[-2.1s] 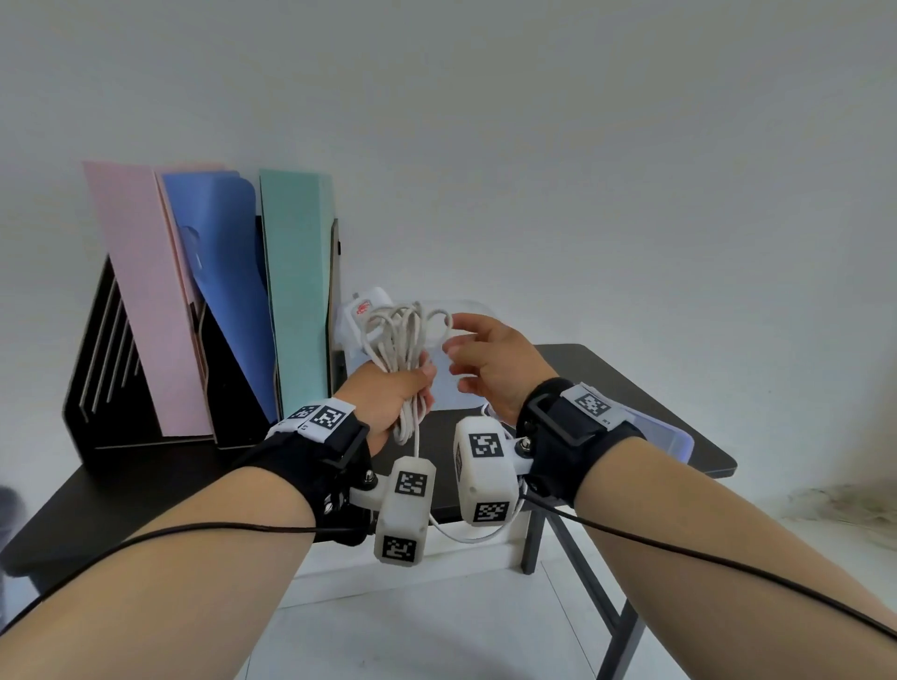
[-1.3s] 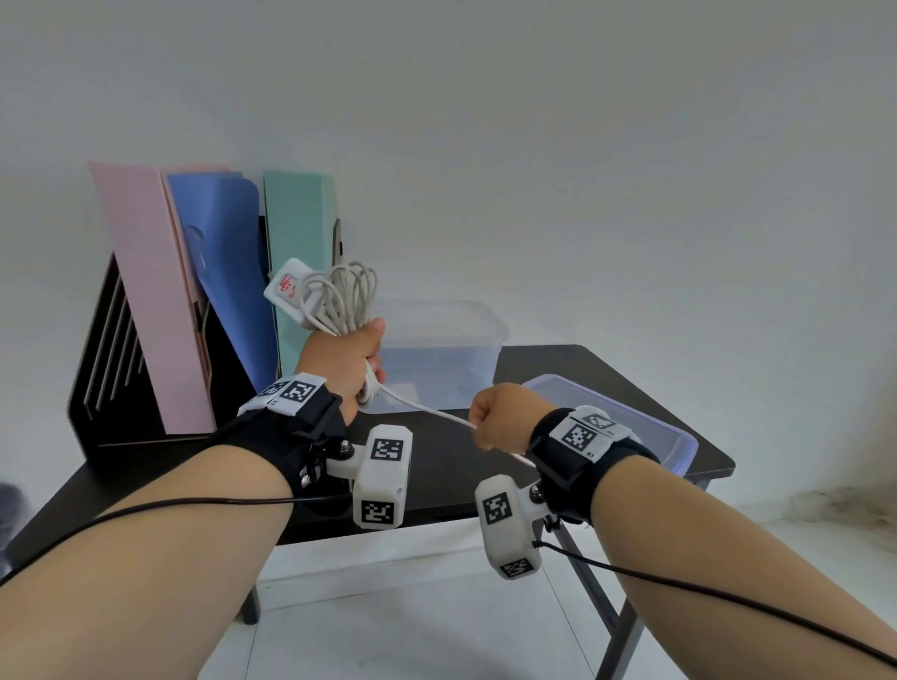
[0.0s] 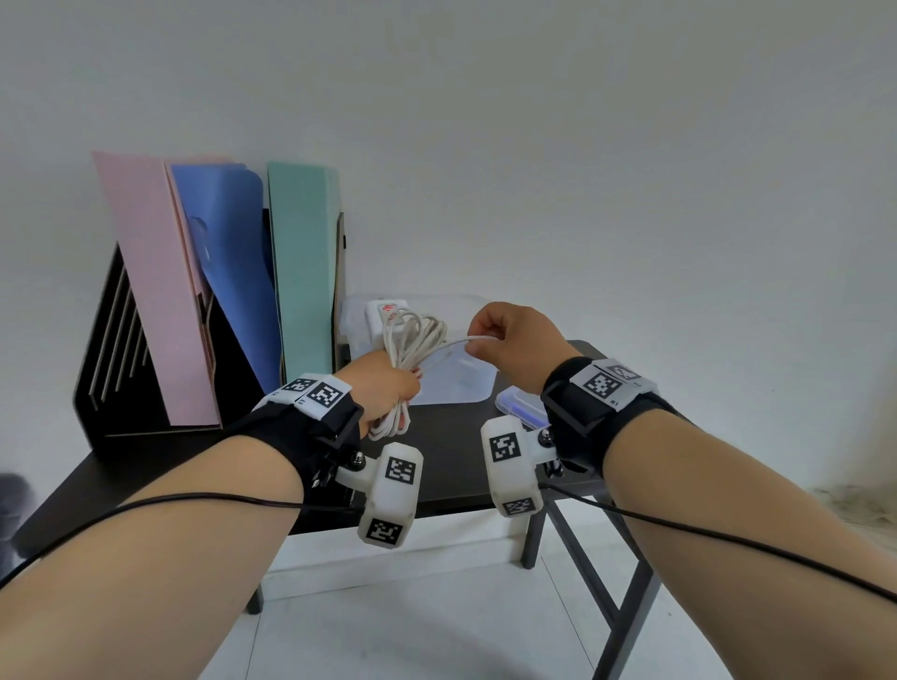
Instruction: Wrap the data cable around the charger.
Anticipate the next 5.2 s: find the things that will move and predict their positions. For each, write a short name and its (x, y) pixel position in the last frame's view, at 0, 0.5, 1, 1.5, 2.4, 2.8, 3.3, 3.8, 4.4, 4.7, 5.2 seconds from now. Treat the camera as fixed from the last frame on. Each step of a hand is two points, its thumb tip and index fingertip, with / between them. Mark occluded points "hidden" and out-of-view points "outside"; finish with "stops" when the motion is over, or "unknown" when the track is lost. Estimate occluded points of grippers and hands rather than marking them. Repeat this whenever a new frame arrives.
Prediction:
white charger with coiled cable: (405, 346) (383, 305) (428, 346) (457, 370) (448, 301) (415, 311) (451, 403) (445, 287) (462, 373) (484, 362) (451, 279)
left hand: (412, 392)/(415, 388) (412, 345)/(417, 337) (414, 397)/(405, 394) (415, 380)/(425, 378) (437, 334)/(433, 308) (390, 343)/(383, 331) (407, 390)/(443, 386) (422, 309)/(422, 267) (426, 375)/(434, 364) (462, 367)/(470, 366) (443, 305)/(439, 291)
right hand: (471, 343)/(472, 342) (502, 285)/(498, 288) (487, 259)/(483, 263) (468, 301)/(460, 304) (474, 347)/(498, 353) (453, 336)/(454, 341) (455, 296)/(460, 294) (470, 325)/(473, 349) (443, 316)/(457, 315) (494, 314)/(493, 325) (487, 324)/(481, 349)

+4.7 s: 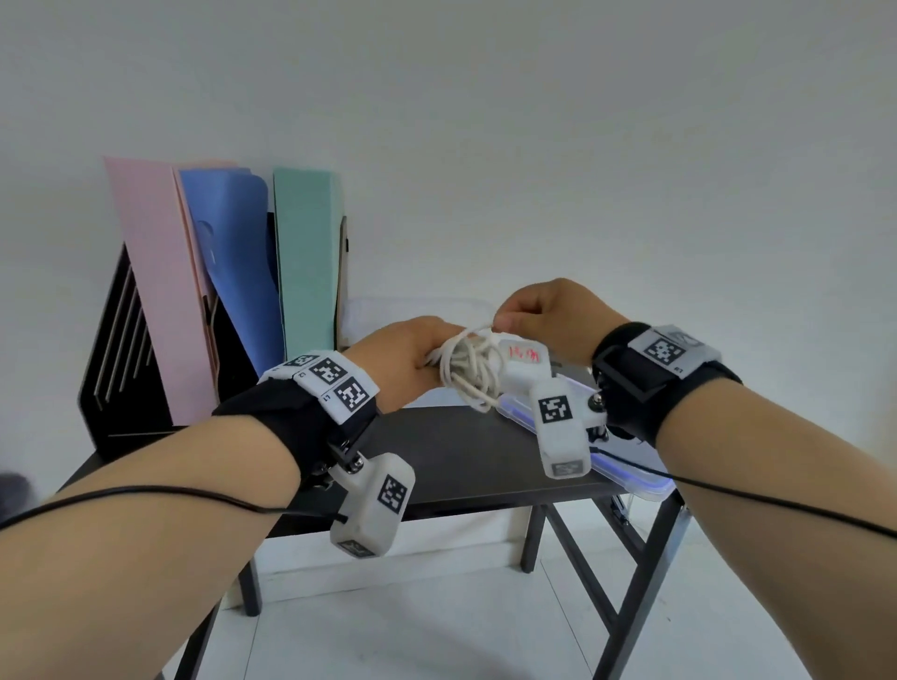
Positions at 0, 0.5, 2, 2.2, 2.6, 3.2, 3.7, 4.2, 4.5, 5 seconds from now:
white charger with coiled cable: (484, 365) (452, 283) (408, 297) (407, 298) (412, 303) (421, 305) (432, 304) (425, 307) (431, 311) (417, 325)
left hand: (463, 369)/(470, 368) (444, 309)/(440, 295) (402, 333)/(395, 303) (412, 331)/(392, 298) (403, 346)/(389, 309) (417, 344)/(391, 325) (430, 344)/(414, 326) (420, 345)/(404, 318) (453, 354)/(423, 319) (407, 315)/(413, 342)
right hand: (494, 318)/(493, 329) (488, 328)/(482, 352) (419, 333)/(434, 370) (418, 327)/(431, 365) (410, 337)/(425, 372) (425, 322)/(451, 348) (410, 320)/(446, 337) (427, 325)/(452, 342) (419, 321)/(465, 341) (473, 306)/(469, 337)

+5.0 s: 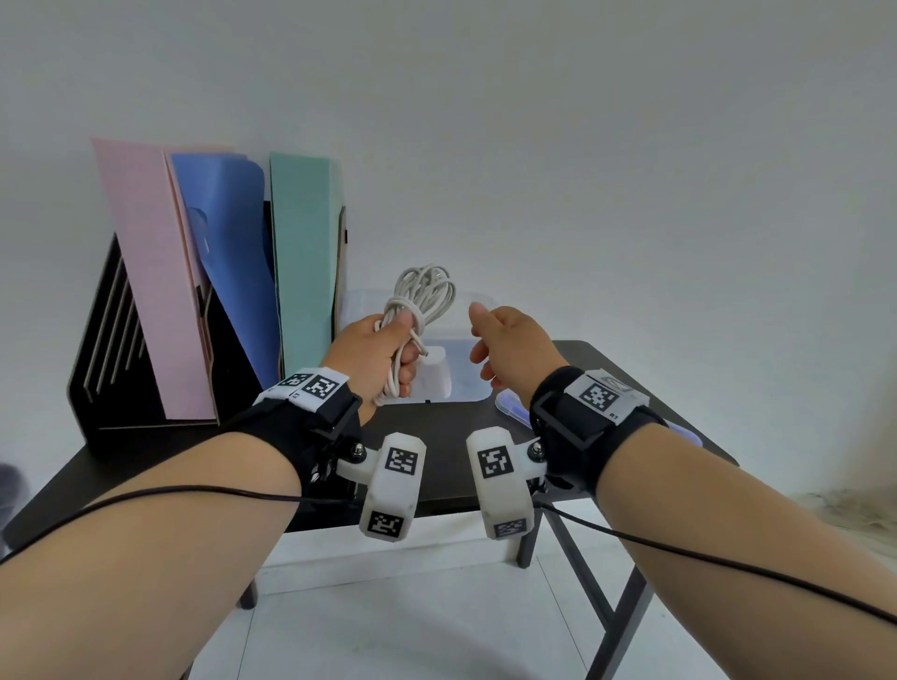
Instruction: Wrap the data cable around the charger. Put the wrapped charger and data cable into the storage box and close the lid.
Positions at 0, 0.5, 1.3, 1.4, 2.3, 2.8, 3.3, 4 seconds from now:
white charger with coiled cable: (416, 320) (436, 315) (470, 288) (476, 276) (430, 340) (432, 389) stops
left hand: (407, 309)/(413, 337) (409, 292)/(440, 331) (371, 250)/(405, 295) (382, 270)/(393, 296) (365, 346)/(401, 340) (365, 346)/(390, 335) (375, 347)/(389, 337) (409, 348)/(415, 339)
right hand: (476, 301)/(471, 333) (431, 293)/(413, 358) (432, 272)/(433, 277) (433, 264)/(436, 268) (422, 342)/(426, 338) (441, 341)/(425, 343) (521, 314)/(514, 306) (534, 429)/(548, 412)

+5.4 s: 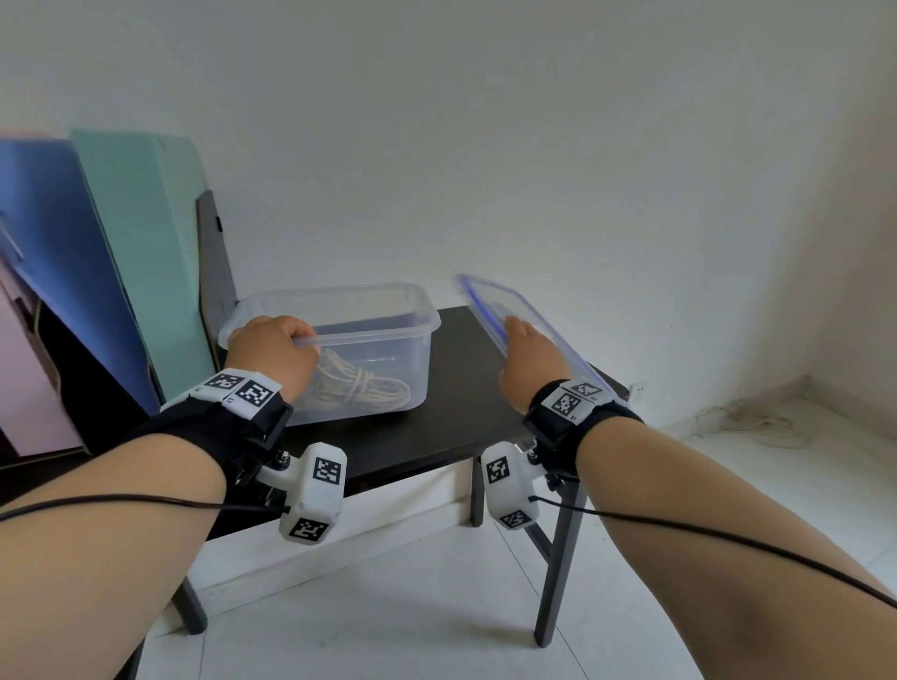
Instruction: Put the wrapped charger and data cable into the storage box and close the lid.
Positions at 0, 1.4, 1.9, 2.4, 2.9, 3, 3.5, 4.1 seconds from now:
clear plastic storage box: (341, 351) (379, 375) (377, 372) (378, 370) (378, 361) (379, 359) (380, 349) (376, 333)
clear lid with blue rim: (530, 336) (375, 308) (375, 311) (375, 310) (375, 304) (376, 303) (372, 291) (369, 278)
left hand: (305, 345)/(310, 334) (317, 357)/(274, 294) (309, 350)/(273, 316) (309, 352)/(286, 316) (307, 353)/(293, 316) (310, 351)/(296, 316) (313, 342)/(304, 311) (316, 324)/(309, 294)
right hand: (511, 368)/(505, 327) (389, 329)/(361, 308) (389, 352)/(365, 319) (392, 352)/(360, 323) (408, 343)/(373, 318) (409, 341)/(373, 315) (412, 330)/(378, 304) (410, 310)/(378, 289)

